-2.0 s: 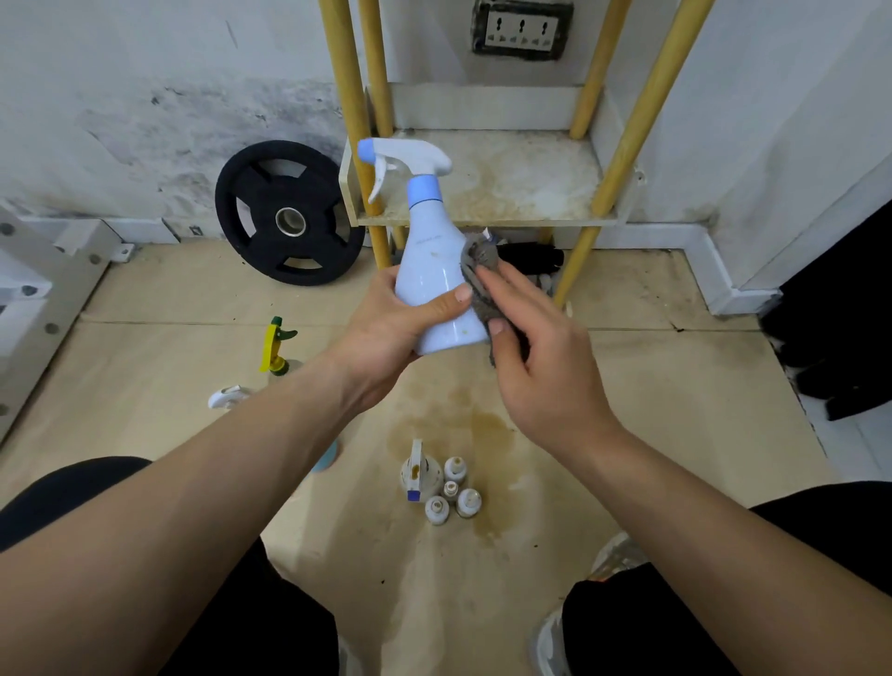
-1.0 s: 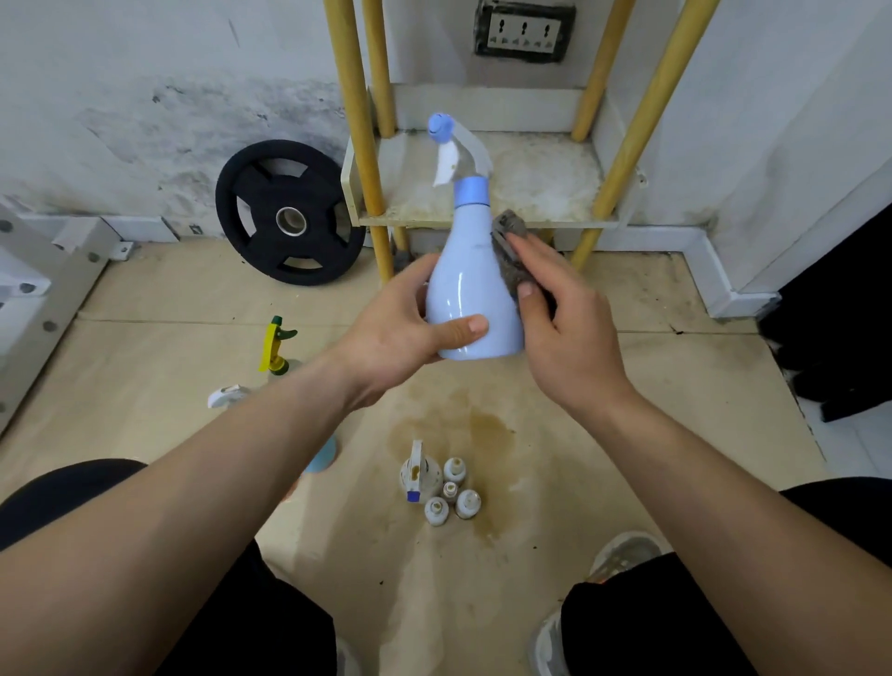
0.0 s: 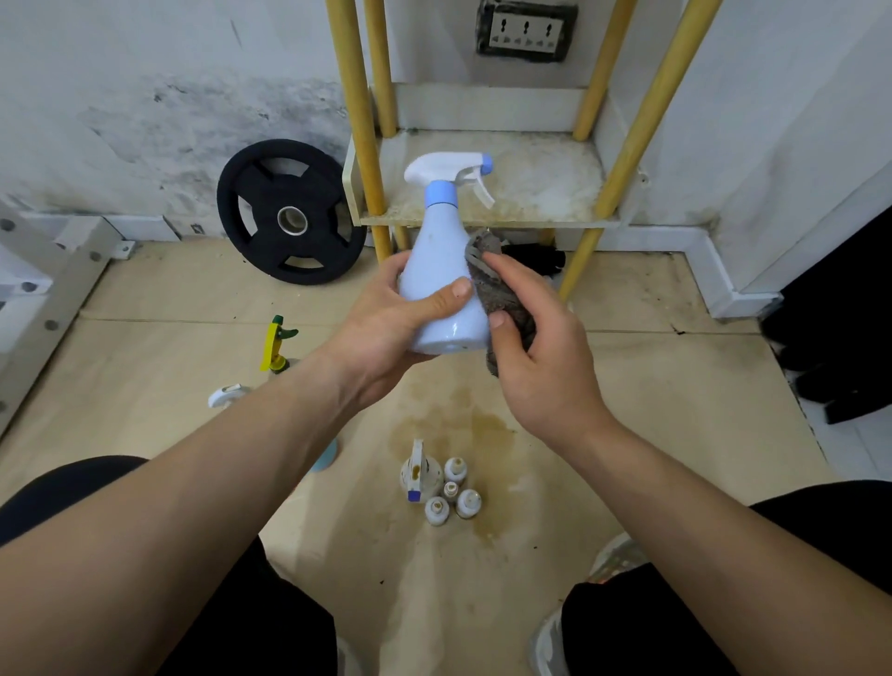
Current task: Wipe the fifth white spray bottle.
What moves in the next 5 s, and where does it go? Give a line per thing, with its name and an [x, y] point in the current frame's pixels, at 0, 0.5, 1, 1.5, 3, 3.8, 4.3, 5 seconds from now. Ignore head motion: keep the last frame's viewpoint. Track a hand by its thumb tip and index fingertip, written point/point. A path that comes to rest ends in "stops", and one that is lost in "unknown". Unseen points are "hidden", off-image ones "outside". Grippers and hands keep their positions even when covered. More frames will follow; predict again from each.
pale blue-white spray bottle with light blue collar: [442, 262] [476, 292] [476, 287] [480, 274] [476, 277] [456, 325] [477, 335] [439, 375]
grey cleaning cloth: [498, 290] [503, 244] [507, 239] [528, 266] [525, 288] [486, 266] [509, 283] [455, 279]
left hand: [471, 288]/[447, 264] [495, 362]/[488, 262] [496, 354]/[481, 260] [451, 268]/[475, 244] [450, 327]/[478, 248] [503, 350]/[478, 282] [494, 373]/[475, 297] [480, 354]/[471, 338]
right hand: [501, 314]/[489, 252] [530, 293]/[497, 237] [531, 289]/[497, 235] [523, 291]/[521, 224] [531, 296]/[508, 243] [514, 293]/[483, 253] [524, 282]/[490, 266] [490, 333]/[453, 298]

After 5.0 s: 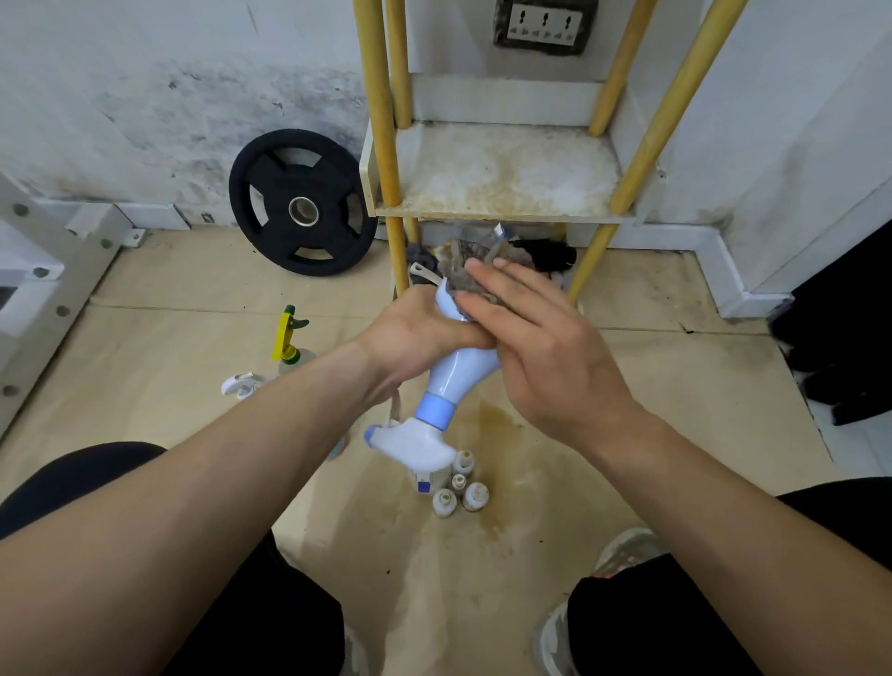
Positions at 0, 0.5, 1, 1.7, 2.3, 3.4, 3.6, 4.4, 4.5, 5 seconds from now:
pale blue-white spray bottle with light blue collar: [457, 365] [487, 326] [477, 330] [515, 322] [535, 296] [508, 292] [521, 302] [491, 365] [491, 366] [498, 348]
grey cleaning cloth: [477, 269] [519, 250] [480, 274] [568, 285] [603, 280] [544, 223] [557, 228] [508, 350] [507, 356] [530, 362]
left hand: [500, 345]/[490, 329] [508, 369]/[505, 300] [486, 354]/[502, 298] [493, 383]/[506, 286] [495, 361]/[506, 382] [506, 348]/[482, 342] [500, 365]/[469, 345] [437, 350]/[462, 324] [444, 359]/[478, 332] [458, 333]/[451, 294]
right hand: [510, 324]/[473, 289] [544, 285]/[520, 244] [509, 334]/[469, 295] [497, 296]/[570, 240] [547, 287]/[594, 244] [551, 269]/[512, 232] [572, 265]/[533, 231] [480, 403]/[481, 328] [474, 401]/[477, 339] [479, 340]/[494, 304]

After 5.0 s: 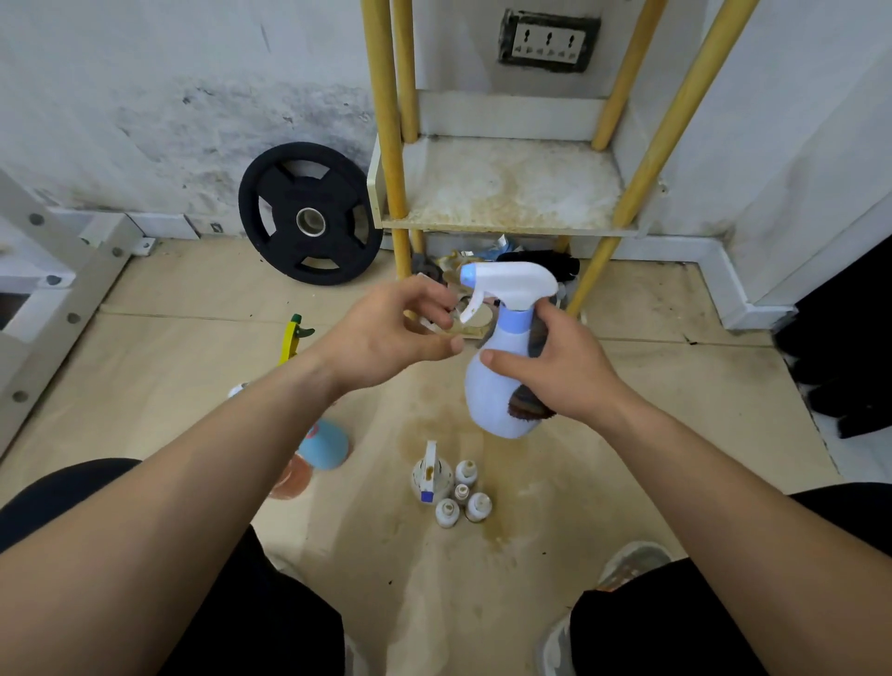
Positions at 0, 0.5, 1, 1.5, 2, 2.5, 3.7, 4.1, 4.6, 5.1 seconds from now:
pale blue-white spray bottle with light blue collar: [502, 360] [484, 368] [474, 345] [474, 397] [488, 371] [462, 339] [416, 317] [305, 412] [255, 534] [283, 492]
grey cleaning cloth: [534, 374] [527, 375] [521, 355] [523, 385] [490, 335] [481, 340] [446, 334] [385, 380] [353, 489] [361, 494]
left hand: [463, 345]/[455, 306] [471, 306]/[484, 315] [484, 297]/[504, 310] [461, 309]/[470, 284] [469, 294]/[460, 280] [441, 269]/[438, 271] [409, 317]/[429, 304] [295, 362]/[319, 329] [276, 491]/[280, 477] [287, 487]/[281, 468]
right hand: [483, 351]/[498, 316] [469, 345]/[476, 307] [487, 304]/[492, 294] [468, 344]/[457, 325] [492, 302]/[476, 283] [464, 330]/[478, 301] [430, 351]/[442, 334] [370, 371]/[369, 348] [323, 473]/[330, 462] [341, 478]/[342, 468]

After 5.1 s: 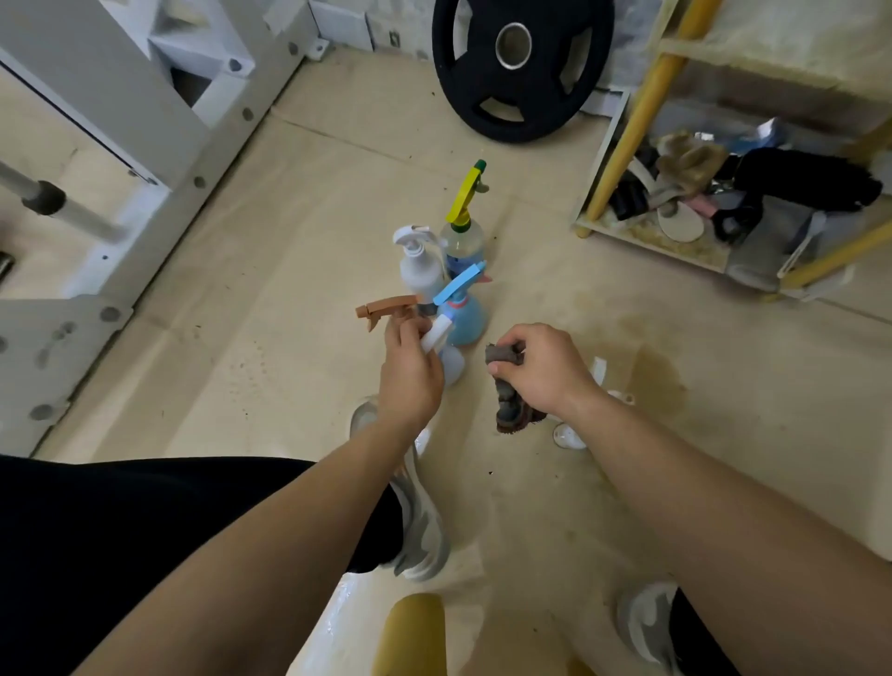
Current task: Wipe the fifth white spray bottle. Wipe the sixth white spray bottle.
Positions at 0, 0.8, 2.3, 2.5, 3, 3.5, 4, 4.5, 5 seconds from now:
grey cleaning cloth: [510, 387] [671, 391] [636, 336] [706, 294] outside outside outside outside outside
white spray bottle with dark blue trigger: [596, 374] [596, 374] [612, 381] [660, 360] [758, 271] [794, 238] [796, 167] [827, 157] [802, 140]
left hand: [432, 351]/[430, 330] [512, 376]/[509, 351] [600, 347]/[591, 348] [658, 303]/[651, 309] outside outside outside outside outside
right hand: [494, 363]/[496, 353] [673, 360]/[657, 358] [637, 318]/[632, 291] [700, 275]/[697, 230] outside outside [843, 154]/outside [835, 148]/outside outside

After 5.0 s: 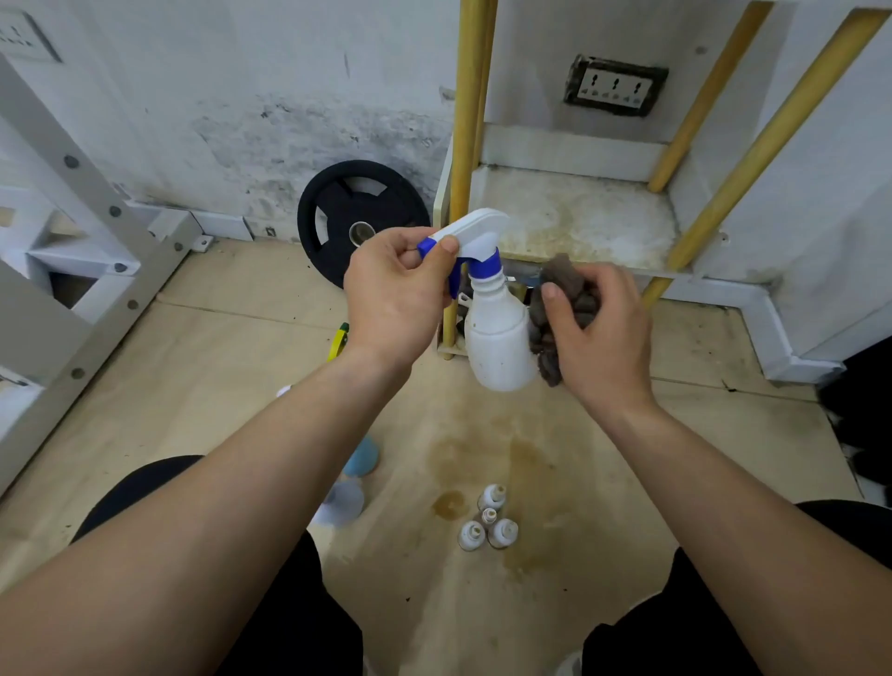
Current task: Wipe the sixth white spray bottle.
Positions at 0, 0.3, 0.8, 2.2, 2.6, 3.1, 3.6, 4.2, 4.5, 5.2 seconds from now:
grey cleaning cloth: [560, 312] [533, 319] [503, 331] [553, 298] [551, 312] [544, 312] [534, 263] [516, 279] [538, 283] [520, 315]
white spray bottle with dark blue trigger: [495, 318] [489, 318] [488, 321] [501, 341] [494, 348] [483, 339] [468, 337] [471, 360] [449, 341] [479, 337]
left hand: [445, 240]/[446, 241] [445, 242]/[445, 241] [456, 251]/[453, 249] [477, 321]/[496, 292] [510, 339]/[504, 314] [503, 309]/[487, 290] [503, 315]/[495, 297] [505, 336]/[496, 320] [483, 314]/[472, 285] [464, 299]/[493, 285]
right hand: [551, 287]/[565, 282] [517, 321]/[530, 308] [491, 356]/[504, 330] [499, 318]/[531, 262] [500, 332]/[524, 271] [540, 297]/[539, 248] [577, 286]/[530, 263] [541, 302]/[514, 274] [569, 293]/[541, 271] [518, 320]/[506, 283]

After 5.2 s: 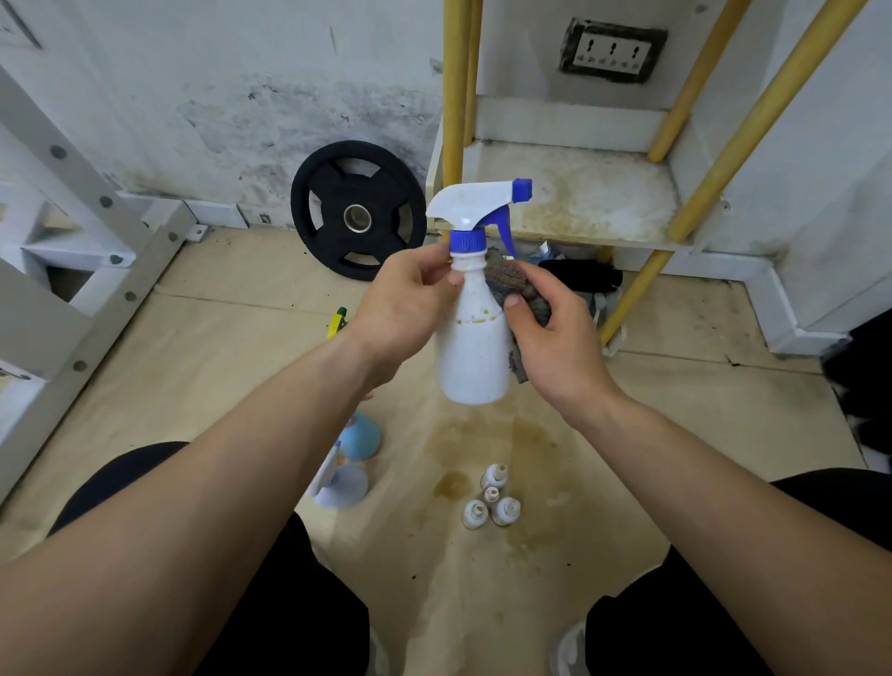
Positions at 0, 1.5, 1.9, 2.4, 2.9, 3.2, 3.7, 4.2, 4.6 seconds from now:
grey cleaning cloth: [513, 290] [523, 266] [470, 307] [466, 314] [458, 335] [496, 299] [513, 297] [528, 310] [521, 263]
white spray bottle with dark blue trigger: [472, 314] [489, 325] [449, 298] [442, 293] [440, 282] [456, 300] [460, 287] [473, 282] [493, 314]
left hand: [456, 276]/[485, 260] [481, 285]/[508, 265] [437, 262]/[459, 254] [425, 259]/[436, 246] [417, 251]/[419, 241] [434, 261]/[436, 249] [438, 256]/[448, 252] [478, 310]/[481, 271] [515, 344]/[515, 297]
right hand: [512, 295]/[498, 257] [521, 286]/[514, 246] [499, 339]/[465, 307] [486, 348]/[461, 311] [480, 376]/[450, 346] [501, 315]/[486, 276] [453, 356]/[504, 275] [491, 322]/[509, 268] [528, 271]/[528, 226]

